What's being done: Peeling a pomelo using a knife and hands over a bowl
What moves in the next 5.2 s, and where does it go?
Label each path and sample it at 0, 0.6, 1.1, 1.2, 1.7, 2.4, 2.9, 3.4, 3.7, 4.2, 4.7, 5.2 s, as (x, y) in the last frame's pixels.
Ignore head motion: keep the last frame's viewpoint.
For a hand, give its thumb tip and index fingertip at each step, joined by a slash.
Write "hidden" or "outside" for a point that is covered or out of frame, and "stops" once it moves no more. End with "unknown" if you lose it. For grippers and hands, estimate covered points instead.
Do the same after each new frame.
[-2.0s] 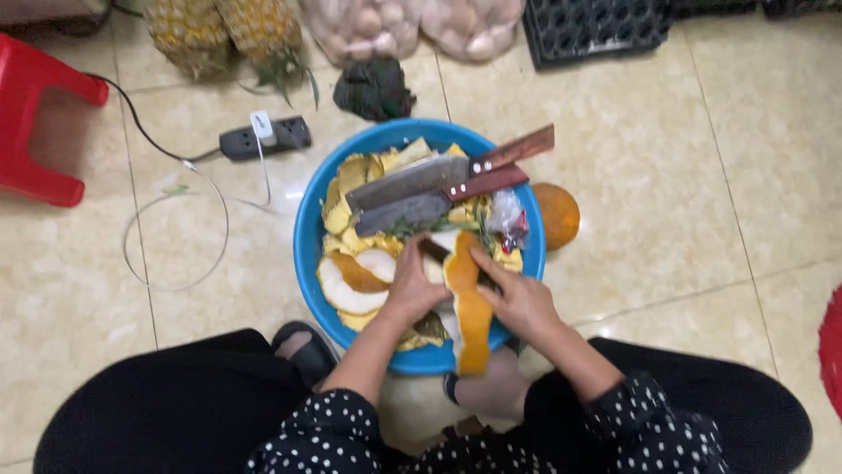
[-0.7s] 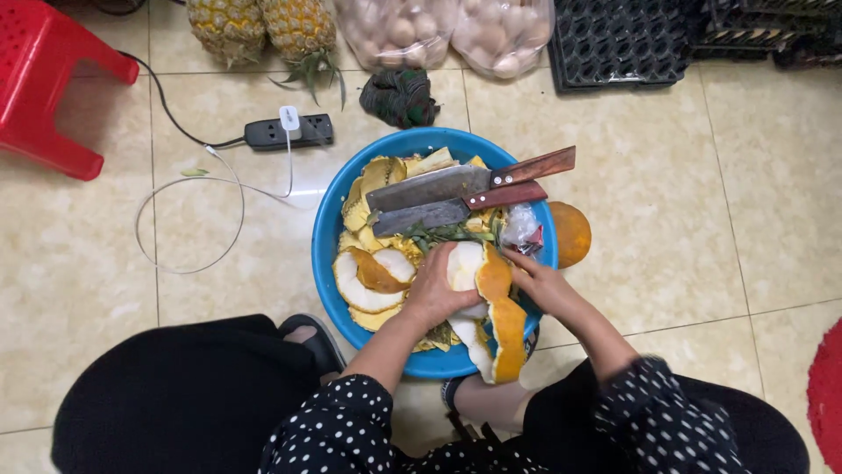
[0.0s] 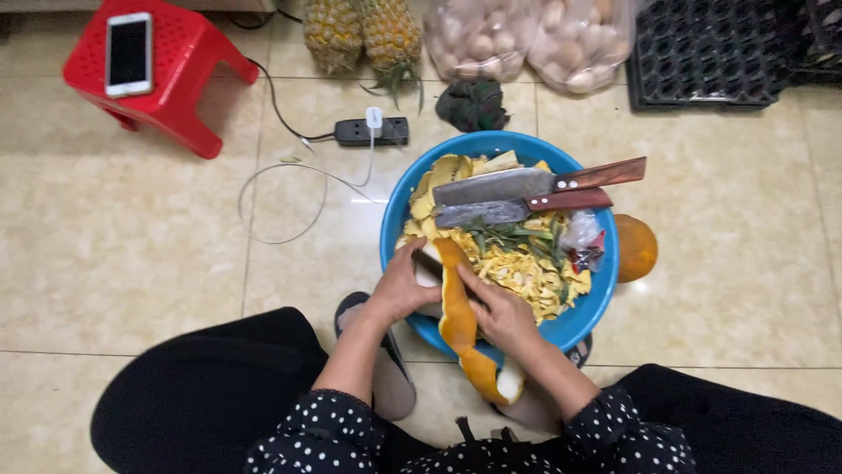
pomelo: (429, 273) (435, 279) (438, 281) (440, 283) (441, 283) (453, 275) stops
narrow dark knife: (450, 275) (453, 280) (455, 266) (456, 269) (454, 263) (473, 281) (470, 270) (471, 270) (471, 270) (472, 270) (491, 277) (481, 271)
long strip of pomelo peel: (460, 332) (474, 343) (477, 339) (479, 342) (476, 342) (487, 356) (484, 353) (485, 352) (478, 354) (470, 352) stops
left hand: (451, 295)/(425, 240) (464, 300)/(440, 245) (458, 302)/(436, 250) (460, 308)/(437, 251) (461, 308)/(437, 255) (467, 298)/(451, 239) (465, 299)/(448, 244) (462, 303)/(446, 244) (460, 304)/(446, 244) (453, 293)/(441, 239) (457, 299)/(441, 245) (456, 299)/(441, 246)
right hand: (468, 303)/(461, 270) (474, 292)/(463, 252) (470, 280)/(467, 246) (474, 285)/(465, 252) (474, 282)/(455, 251) (493, 307)/(486, 264) (488, 290)/(483, 251) (494, 278)/(486, 256) (481, 258)/(474, 245) (481, 294)/(481, 255) (489, 291)/(498, 257) (502, 295)/(511, 268)

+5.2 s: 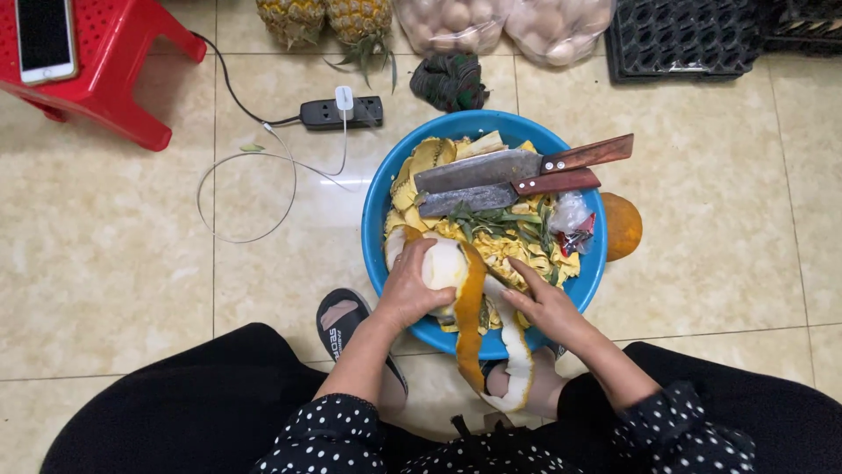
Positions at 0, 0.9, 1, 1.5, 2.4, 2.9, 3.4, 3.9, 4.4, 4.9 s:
narrow dark knife: (481, 269) (462, 259) (460, 258) (500, 279) (502, 268) (483, 265) (463, 262) (513, 290) (516, 285) hidden
long strip of pomelo peel: (470, 358) (468, 354) (458, 366) (464, 372) (456, 370) (452, 369) (444, 364) (461, 368) (464, 361) (453, 354)
left hand: (455, 298)/(435, 241) (451, 290)/(429, 237) (453, 283)/(429, 232) (468, 295)/(445, 244) (464, 294)/(447, 246) (464, 291)/(446, 241) (443, 269)/(432, 230) (477, 285)/(452, 238) (475, 282)/(452, 240) (465, 280)/(442, 242)
right hand: (504, 292)/(510, 262) (479, 261)/(475, 238) (470, 283)/(464, 245) (505, 300)/(508, 261) (498, 285)/(496, 259) (493, 259)/(488, 244) (469, 291)/(468, 246) (515, 311)/(513, 266) (508, 303)/(511, 264) (503, 287)/(498, 260)

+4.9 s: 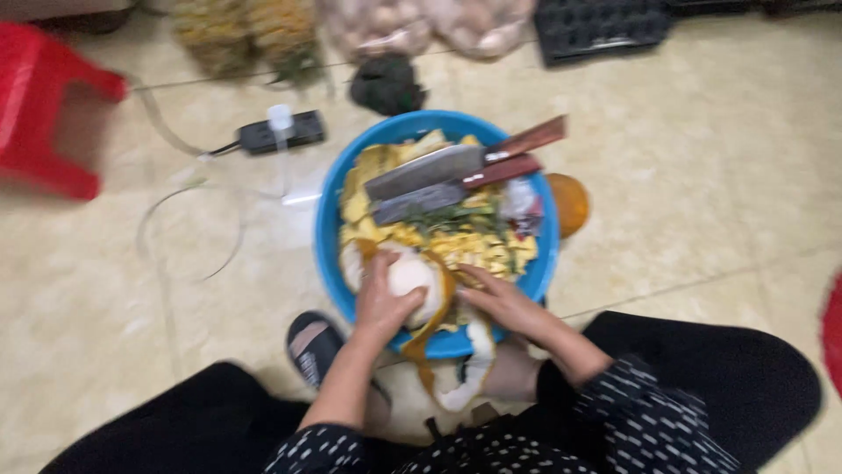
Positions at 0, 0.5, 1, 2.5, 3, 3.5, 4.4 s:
narrow dark knife: hidden hidden hidden (469, 287) (449, 271) (428, 254) (436, 268)
long strip of pomelo peel: (426, 369) hidden hidden (447, 377) (450, 372) (459, 378) (441, 365)

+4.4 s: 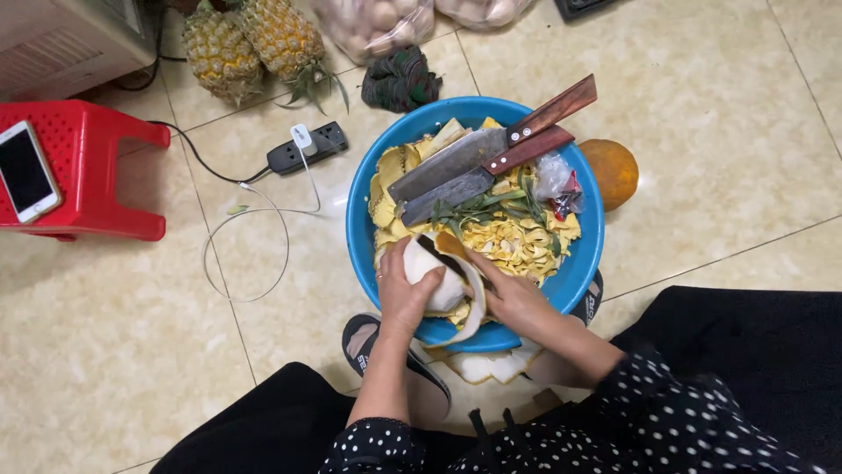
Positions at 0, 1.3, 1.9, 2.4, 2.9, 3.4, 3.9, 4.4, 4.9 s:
narrow dark knife: (455, 265) (456, 234) (439, 241) (478, 275) (469, 259) (482, 281) (495, 306) (494, 297) (492, 289)
long strip of pomelo peel: (474, 362) (472, 268) (480, 378) (471, 378) (475, 369) (473, 369) (472, 374) (474, 373) (480, 372)
left hand: (449, 275)/(413, 238) (444, 269)/(410, 233) (443, 271)/(412, 241) (452, 284)/(417, 246) (457, 284)/(419, 248) (456, 280)/(418, 247) (440, 256)/(403, 241) (437, 254)/(401, 243) (434, 260)/(399, 247)
right hand: (468, 289)/(465, 251) (470, 262)/(463, 240) (460, 272)/(455, 240) (489, 297)/(484, 257) (474, 277)/(474, 249) (458, 265)/(459, 244) (485, 320)/(487, 280) (475, 296)/(473, 257) (480, 297)/(480, 262)

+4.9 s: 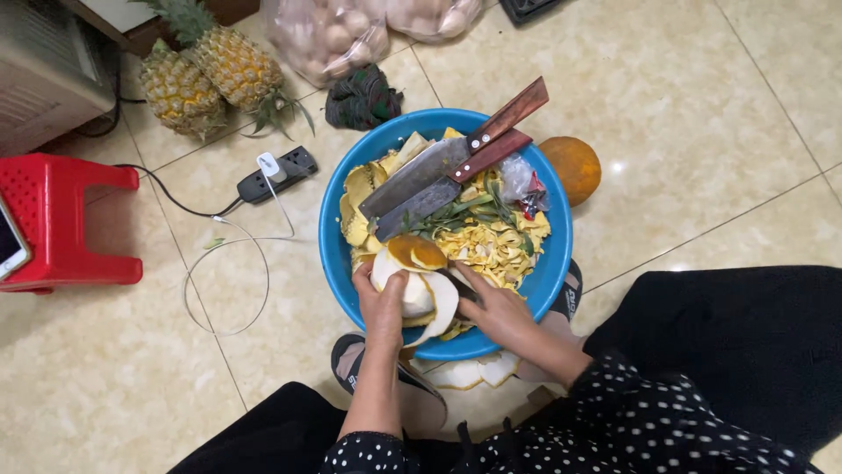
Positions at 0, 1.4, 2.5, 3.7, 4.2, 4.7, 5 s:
pomelo: (407, 280) (402, 284) (400, 283) (387, 271) (365, 259) (317, 275) (250, 309)
narrow dark knife: (464, 288) (483, 285) (480, 291) hidden hidden outside (421, 233)
long strip of pomelo peel: (463, 371) (477, 372) (470, 373) (729, 328) (657, 281) (604, 246) (567, 227)
left hand: (405, 267)/(372, 259) (395, 274)/(371, 261) (400, 277)/(373, 262) (349, 275)/(352, 257) (321, 280)/(337, 248) (267, 306)/(284, 266) (197, 355)/(223, 303)
right hand: (452, 298)/(451, 264) (449, 271)/(440, 252) (432, 259)/(428, 247) outside/(762, 231) unknown

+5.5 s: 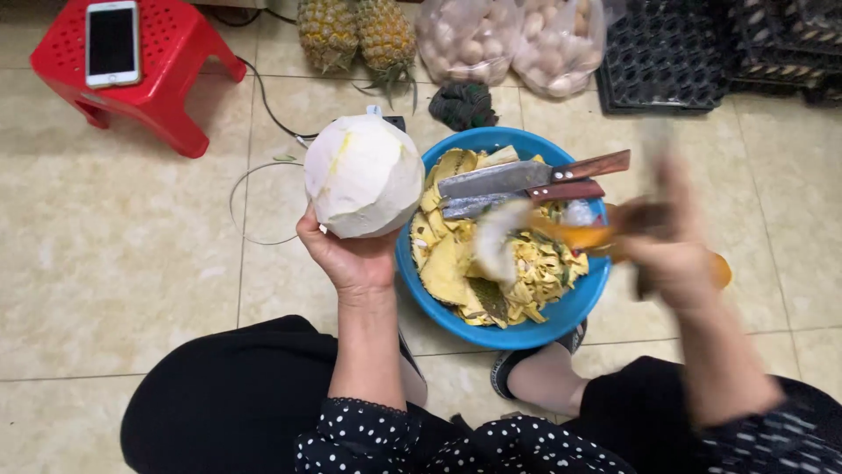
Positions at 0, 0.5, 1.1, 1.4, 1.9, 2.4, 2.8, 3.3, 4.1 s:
pomelo: (364, 176) (431, 184) (609, 260) (609, 233) (526, 242) (493, 236) (497, 236) (487, 226) (541, 250)
narrow dark knife: (651, 217) (668, 227) (690, 239) (671, 235) (645, 248) (548, 265) (546, 270) (553, 304) (600, 230)
long strip of pomelo peel: (566, 234) (630, 252) (694, 270) stops
left hand: (312, 193)/(335, 167) (385, 195)/(404, 165) (558, 215)/(585, 243) (578, 229)/(551, 184) (487, 226)/(490, 208) (476, 231)/(456, 198) (479, 236)/(456, 195) (442, 230)/(456, 205) (521, 257)/(493, 199)

